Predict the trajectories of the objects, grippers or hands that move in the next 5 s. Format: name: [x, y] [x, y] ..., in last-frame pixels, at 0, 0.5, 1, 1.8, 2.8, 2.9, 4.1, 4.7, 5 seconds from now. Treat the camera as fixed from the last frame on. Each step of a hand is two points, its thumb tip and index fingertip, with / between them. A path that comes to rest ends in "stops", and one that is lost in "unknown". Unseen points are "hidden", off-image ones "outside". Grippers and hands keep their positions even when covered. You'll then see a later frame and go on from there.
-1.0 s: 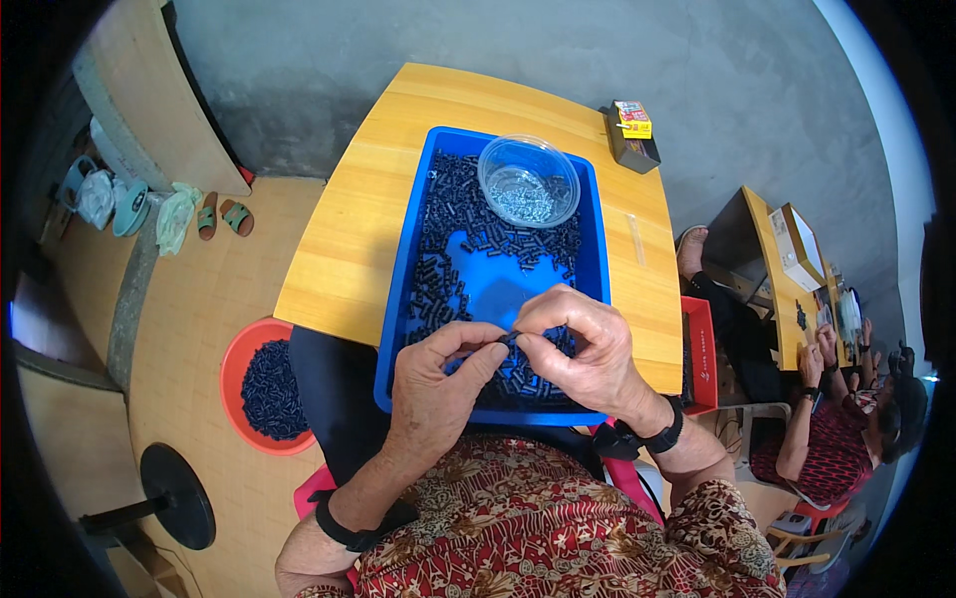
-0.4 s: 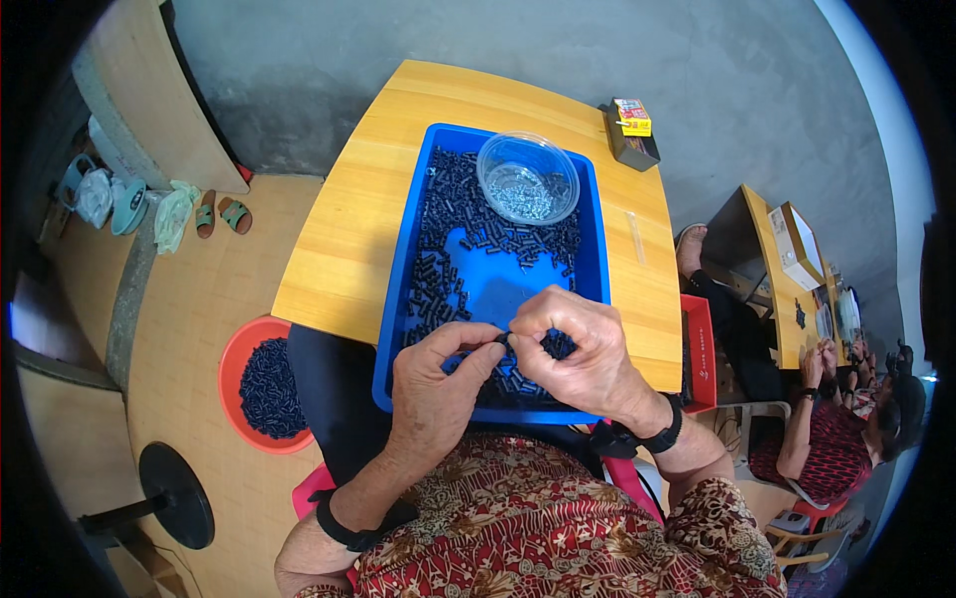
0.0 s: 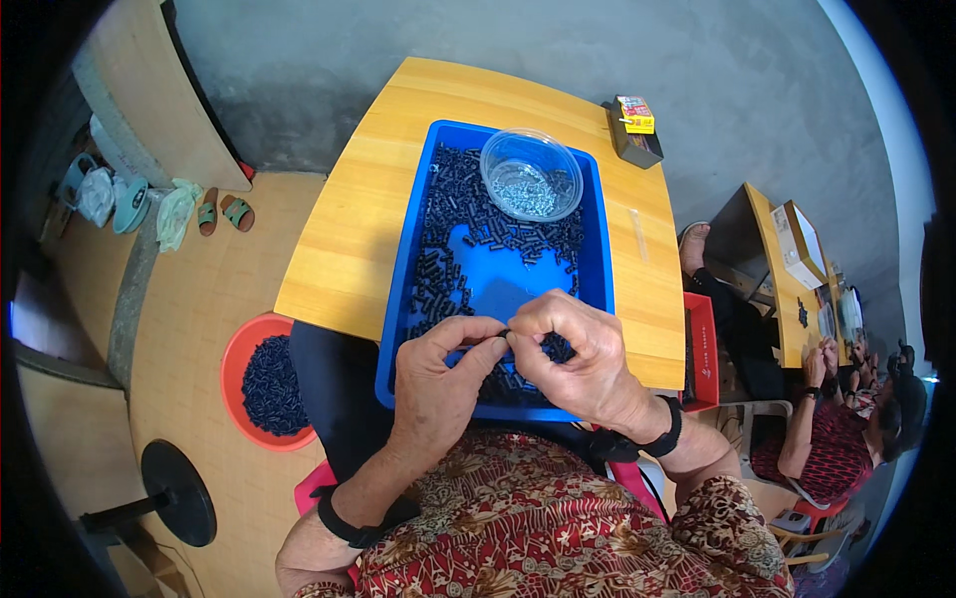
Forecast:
small black plastic tube piece: [503, 333] [498, 319] [503, 328] [520, 320] [522, 326] [522, 325] [515, 330] [544, 305] [561, 305]
left hand: [500, 344]/[498, 332] [494, 330]/[497, 320] [495, 323]/[505, 322] [507, 323]/[519, 323] [513, 329]/[526, 337] [514, 328]/[527, 337] [478, 285]/[513, 297] [501, 268]/[538, 280] [518, 290]/[540, 300]
right hand: [520, 339]/[529, 338] [512, 344]/[517, 306] [509, 344]/[514, 309] [518, 339]/[531, 310] [521, 342]/[546, 337] [523, 341]/[548, 336] [511, 339]/[528, 324] [532, 319]/[563, 308] [550, 314]/[578, 302]

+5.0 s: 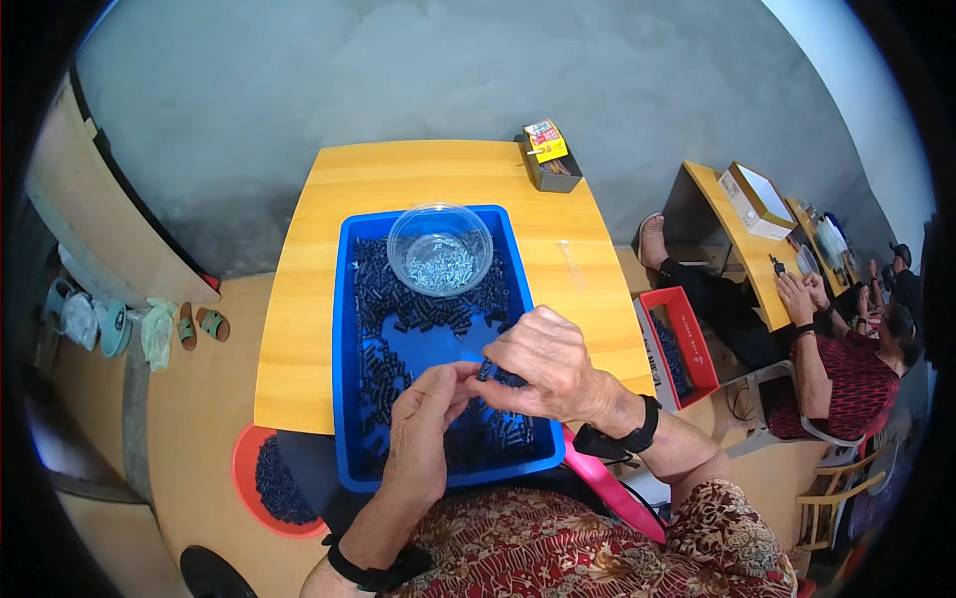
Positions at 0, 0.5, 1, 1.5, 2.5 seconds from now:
small black plastic tube piece: [485, 371] [312, 430] [217, 453] hidden hidden
left hand: [442, 366]/[471, 367] [470, 394]/[478, 390] [219, 467]/[218, 457] [316, 510]/[311, 493] [352, 556]/[352, 554]
right hand: [479, 380]/[498, 364] [471, 397]/[476, 382] [506, 355]/[492, 342] [584, 337]/[578, 315] [556, 376]/[544, 352]

